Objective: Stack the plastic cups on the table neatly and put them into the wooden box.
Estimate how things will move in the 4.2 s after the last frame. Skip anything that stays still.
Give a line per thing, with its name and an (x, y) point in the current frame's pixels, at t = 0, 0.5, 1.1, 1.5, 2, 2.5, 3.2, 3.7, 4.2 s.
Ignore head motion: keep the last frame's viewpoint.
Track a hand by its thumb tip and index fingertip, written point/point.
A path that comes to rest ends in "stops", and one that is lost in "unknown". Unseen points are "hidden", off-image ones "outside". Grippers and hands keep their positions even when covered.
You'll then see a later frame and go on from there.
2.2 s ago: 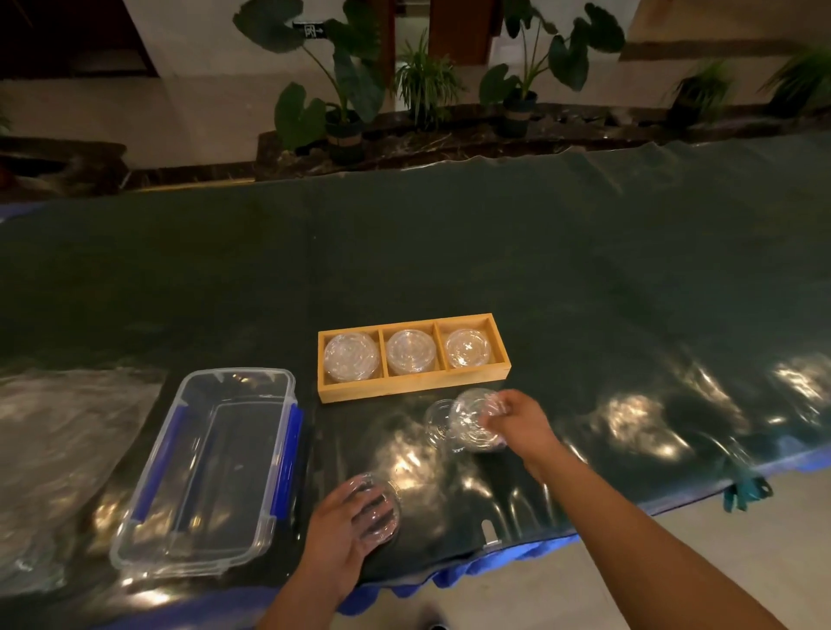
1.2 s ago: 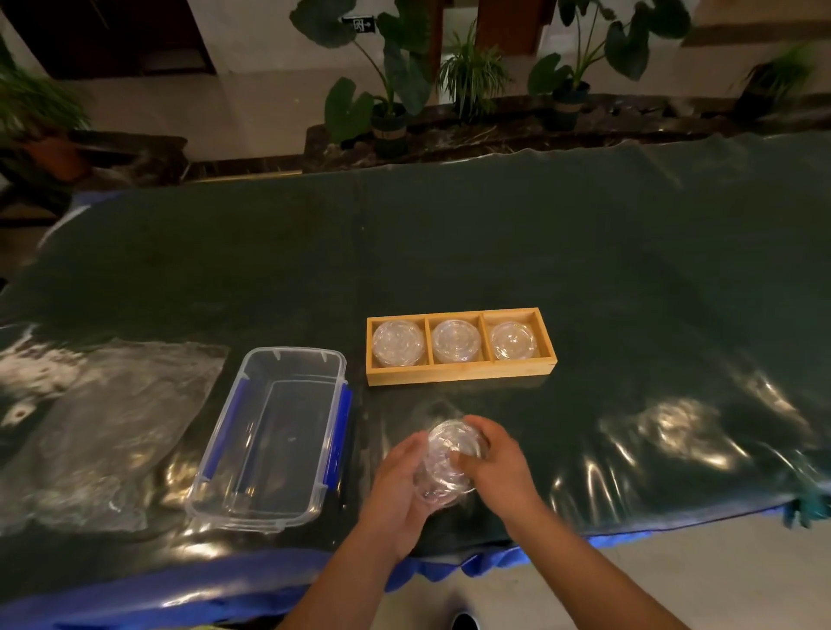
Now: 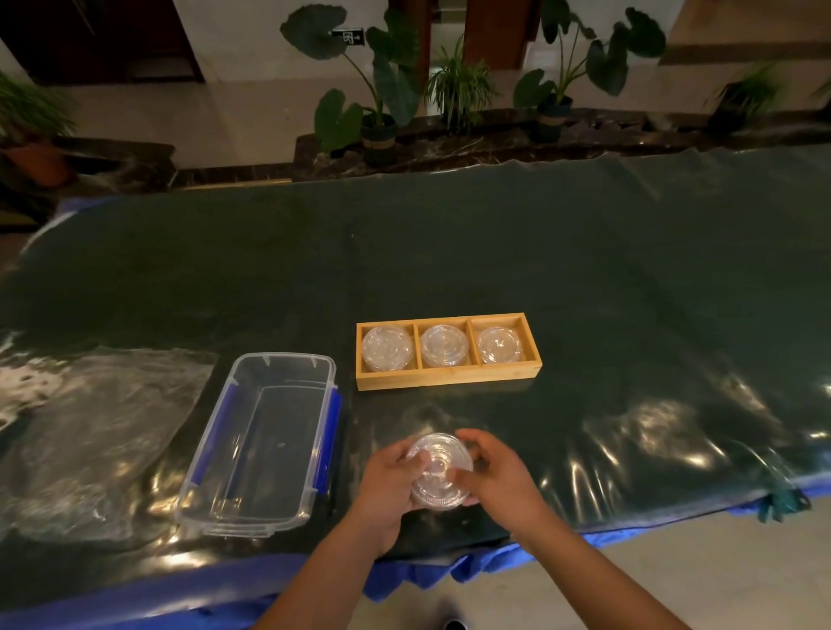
stack of clear plastic cups: (439, 470) (447, 464) (473, 444) (483, 405) (501, 337) stops
left hand: (424, 457)/(430, 444) (449, 449)/(456, 439) (434, 444)/(421, 422) (429, 477)/(404, 405) (423, 475)/(400, 408) stops
right hand: (445, 475)/(449, 435) (434, 503)/(441, 426) (467, 480)/(471, 407) (477, 437)/(487, 373) (496, 360)/(515, 313) (483, 352)/(501, 312) (486, 352)/(503, 316) (484, 356)/(510, 318) (488, 343)/(505, 313)

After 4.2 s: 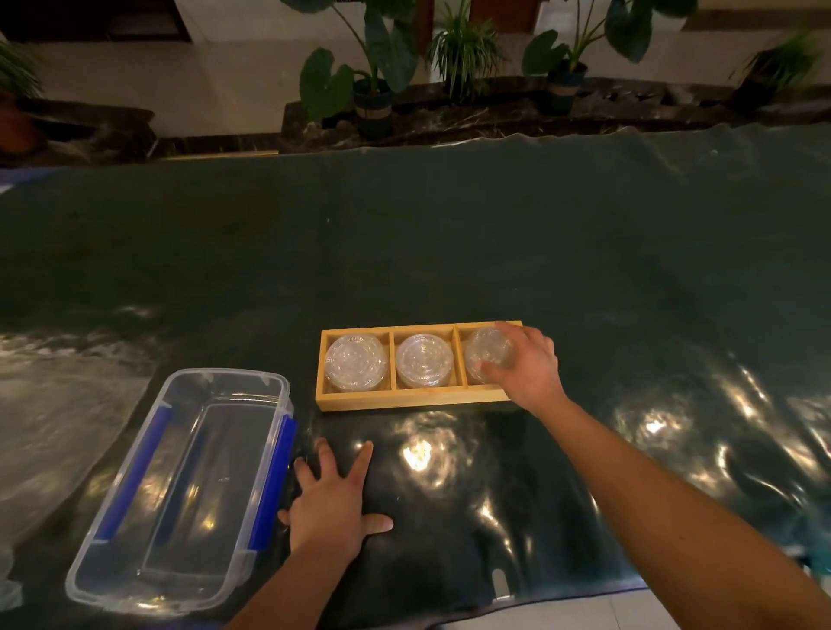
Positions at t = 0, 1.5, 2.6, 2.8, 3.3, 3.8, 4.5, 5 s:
shallow clear plastic cup: hidden hidden (535, 315) (502, 344) hidden hidden hidden hidden
right hand: (477, 361)/(499, 323) (405, 378)/(417, 340) (559, 330)/(543, 326) (529, 340)/(526, 332) (484, 351)/(511, 324) (478, 374)/(496, 330) (493, 366)/(492, 336) (468, 373)/(502, 329)

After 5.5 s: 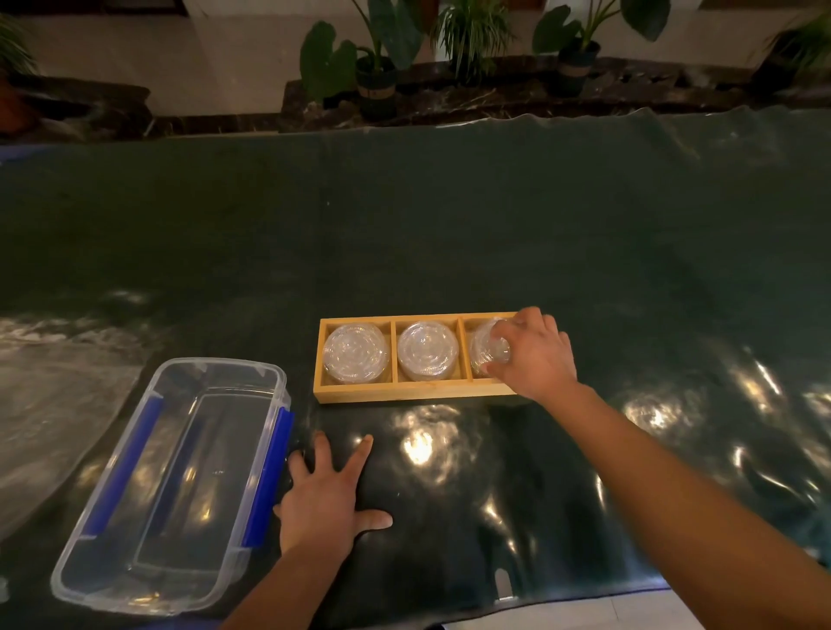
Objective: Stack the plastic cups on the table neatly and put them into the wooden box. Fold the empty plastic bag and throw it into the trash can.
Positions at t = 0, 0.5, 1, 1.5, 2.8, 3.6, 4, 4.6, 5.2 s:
left hand: (392, 516)/(366, 424) (392, 515)/(368, 424) (393, 513)/(368, 424) (391, 515)/(365, 424) (392, 515)/(366, 424) (392, 515)/(367, 424) (392, 514)/(368, 426) (352, 438)/(332, 378) (110, 458)/(70, 387)
right hand: (481, 365)/(491, 339) (473, 367)/(491, 339) (505, 336)/(512, 317) (479, 358)/(477, 344) (487, 339)/(504, 314) (480, 357)/(497, 324) (499, 340)/(506, 321) (425, 362)/(431, 314) (198, 395)/(212, 327)

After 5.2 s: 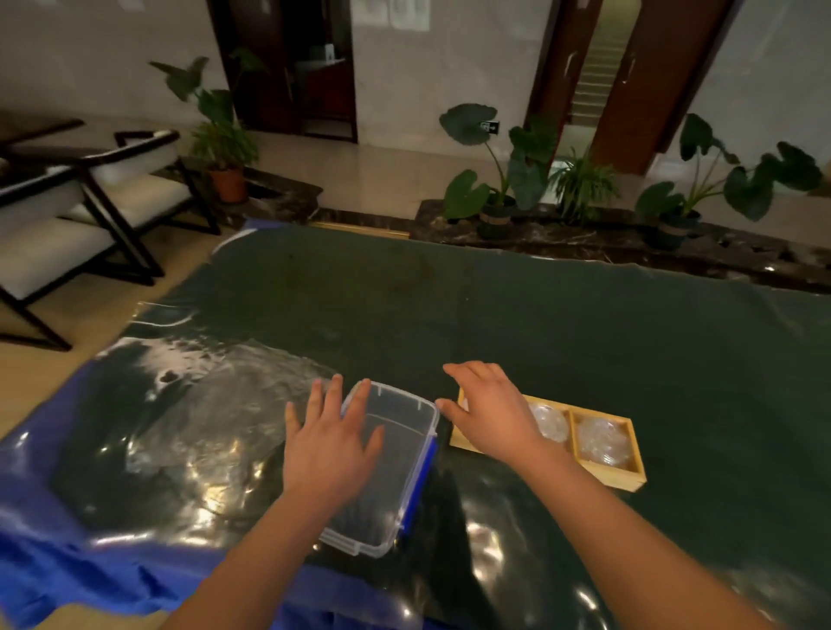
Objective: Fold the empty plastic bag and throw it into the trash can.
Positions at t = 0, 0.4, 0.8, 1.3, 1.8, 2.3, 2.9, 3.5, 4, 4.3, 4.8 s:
empty clear plastic bag: (227, 422) (227, 422) (227, 422) (252, 418) (234, 396) (353, 377) (406, 382) (406, 429) (425, 445) (405, 443) (431, 391)
left hand: (380, 420)/(363, 374) (257, 447)/(236, 406) (238, 491)/(213, 436) (152, 435)/(156, 421) (101, 362)/(99, 337) (180, 317)/(213, 302) (310, 369)/(316, 360) (318, 327)/(324, 323) (304, 336)/(305, 345) (304, 317)/(310, 325) (344, 399)/(346, 372)
right hand: (438, 398)/(446, 361) (296, 417)/(303, 387) (237, 441)/(235, 418) (203, 443)/(201, 433) (220, 368)/(246, 311) (397, 266)/(377, 280) (477, 337)/(471, 340) (482, 441)/(463, 397) (495, 321)/(470, 332) (475, 378)/(469, 371) (493, 376)/(490, 370)

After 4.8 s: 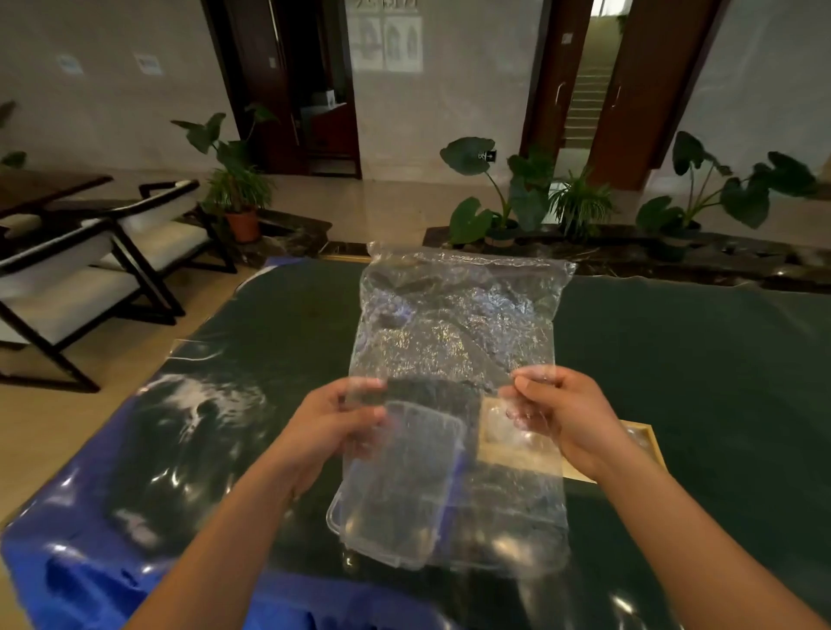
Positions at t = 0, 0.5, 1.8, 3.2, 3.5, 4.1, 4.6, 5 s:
empty clear plastic bag: (454, 405) (456, 407) (442, 422) (469, 483) (461, 462) (473, 433) (464, 470) (471, 444)
left hand: (383, 412)/(382, 388) (362, 406)/(377, 380) (392, 457)/(369, 404) (420, 425)/(427, 431) (418, 462)/(394, 386) (428, 481)/(412, 407) (441, 466)/(457, 431) (444, 456)/(445, 427)
right hand: (515, 384)/(512, 379) (535, 399)/(526, 393) (513, 393)/(514, 389) (502, 444)/(495, 451) (540, 419)/(524, 382) (499, 442)/(501, 417) (497, 460)/(485, 428) (483, 450)/(481, 425)

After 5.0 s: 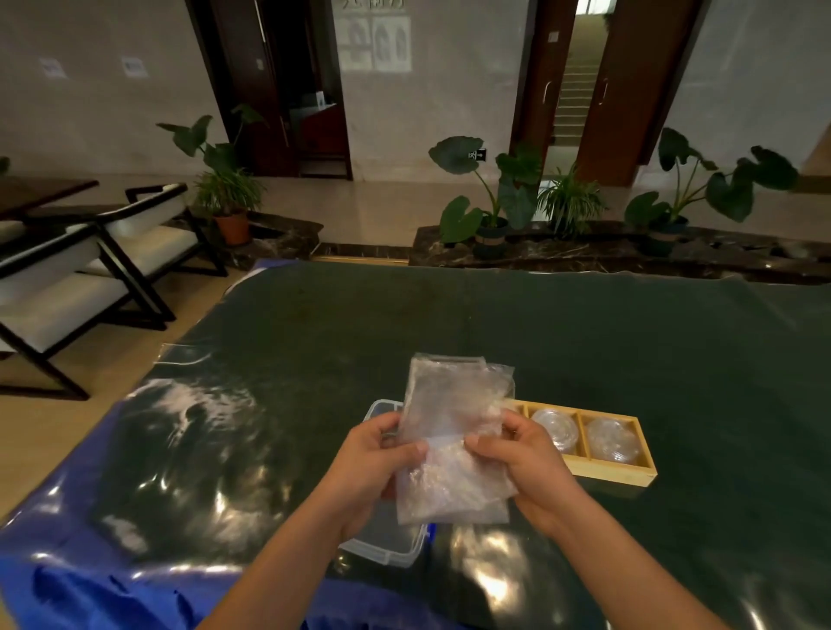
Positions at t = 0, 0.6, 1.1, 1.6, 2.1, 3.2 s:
empty clear plastic bag: (454, 439) (460, 475) (394, 451) (301, 463) (149, 543) outside
left hand: (427, 452)/(429, 424) (411, 435)/(428, 437) (361, 456)/(342, 398) (285, 497)/(275, 468) (120, 600)/(130, 586) outside
right hand: (467, 445)/(465, 421) (464, 455)/(464, 449) (406, 456)/(412, 434) (328, 457)/(330, 438) (191, 528)/(182, 511) (176, 603)/(167, 568)

